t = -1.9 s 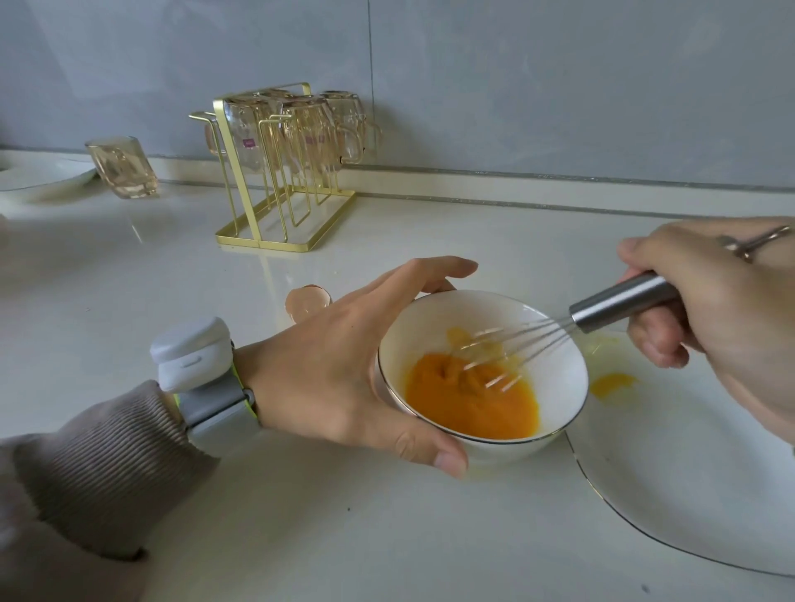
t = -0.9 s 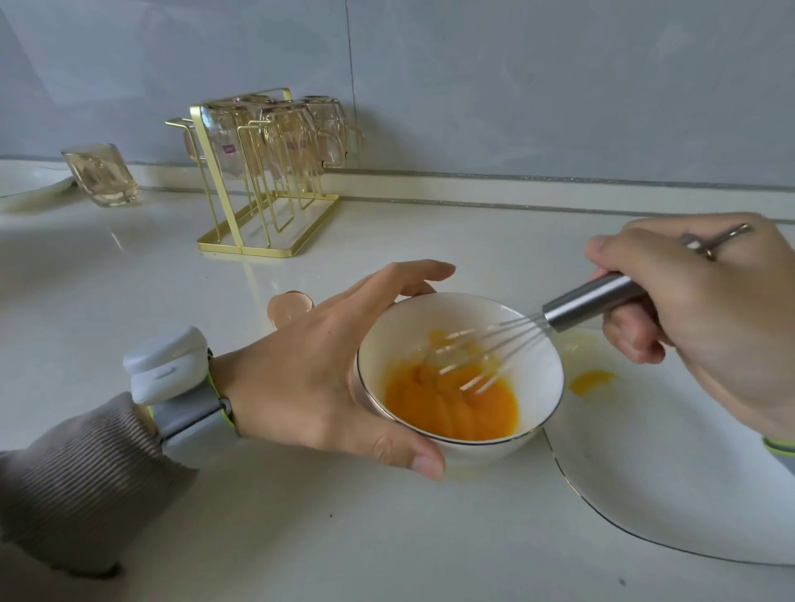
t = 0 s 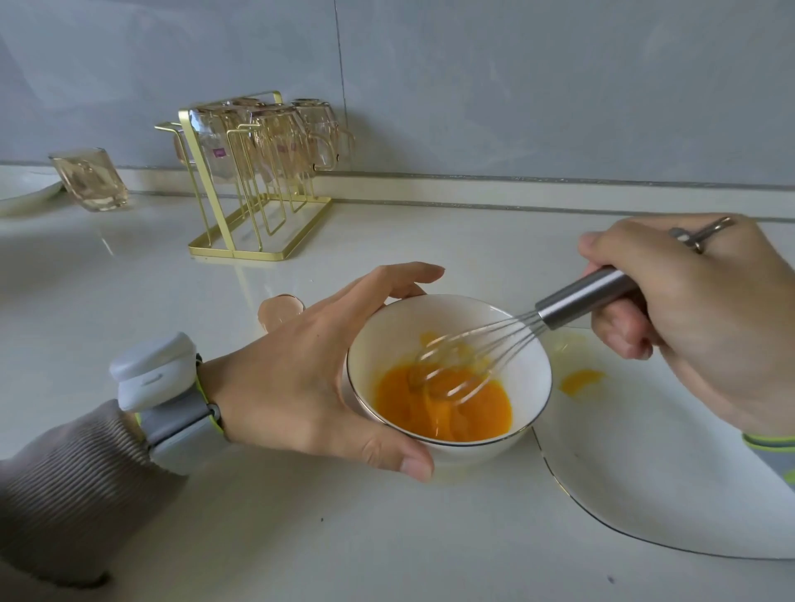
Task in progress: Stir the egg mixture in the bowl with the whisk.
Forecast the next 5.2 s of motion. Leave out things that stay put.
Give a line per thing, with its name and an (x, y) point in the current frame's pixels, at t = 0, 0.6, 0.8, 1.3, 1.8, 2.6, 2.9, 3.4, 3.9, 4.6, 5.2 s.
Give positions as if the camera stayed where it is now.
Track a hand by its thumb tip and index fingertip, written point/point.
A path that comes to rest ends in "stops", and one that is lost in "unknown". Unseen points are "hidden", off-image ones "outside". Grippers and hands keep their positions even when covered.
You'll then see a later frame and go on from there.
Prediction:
stainless steel whisk: (568, 303) (572, 295) (571, 300) (570, 309) (562, 319) (565, 317) (561, 314) (568, 297) (571, 319) (565, 315) (563, 323)

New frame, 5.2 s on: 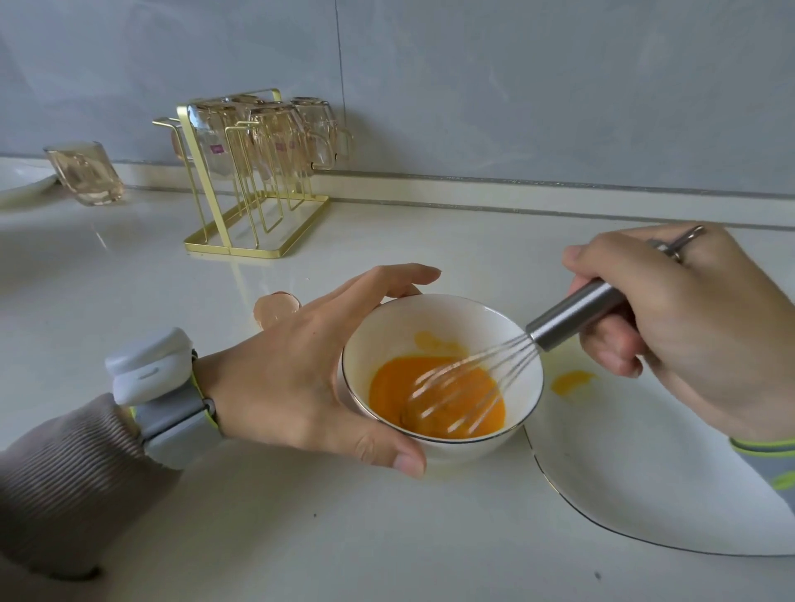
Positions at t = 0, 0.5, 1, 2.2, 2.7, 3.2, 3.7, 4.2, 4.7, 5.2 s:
stainless steel whisk: (555, 324) (555, 305) (560, 326) (558, 328) (551, 307) (560, 327) (552, 308) (559, 322) (552, 308) (551, 325)

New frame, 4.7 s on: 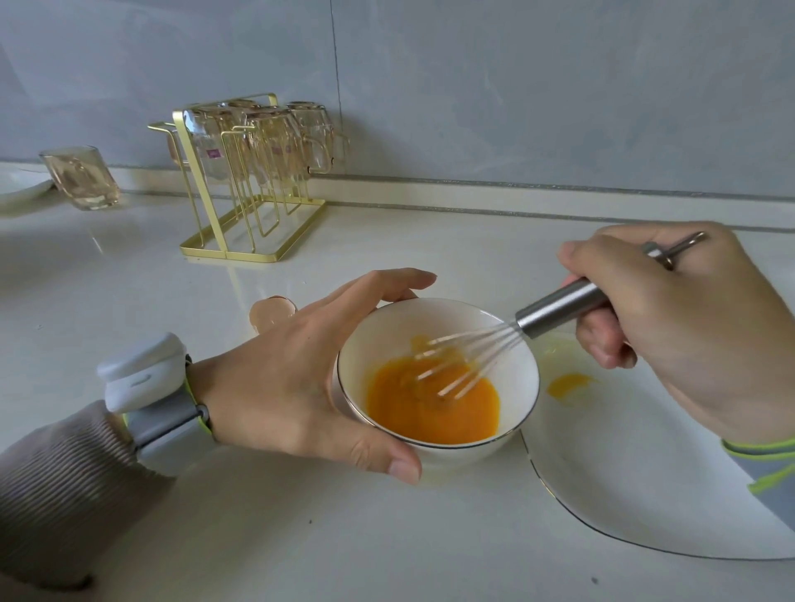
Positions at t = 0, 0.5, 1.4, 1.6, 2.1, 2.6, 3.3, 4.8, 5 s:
stainless steel whisk: (548, 312) (547, 328) (563, 310) (561, 310) (558, 325) (553, 316) (569, 324) (555, 308) (568, 314)
right hand: (570, 251)/(603, 308) (567, 260)/(599, 312) (592, 249)/(604, 292) (590, 249)/(598, 293) (578, 252)/(596, 303) (574, 250)/(591, 300) (582, 248)/(614, 300) (575, 249)/(609, 303) (586, 248)/(618, 301)

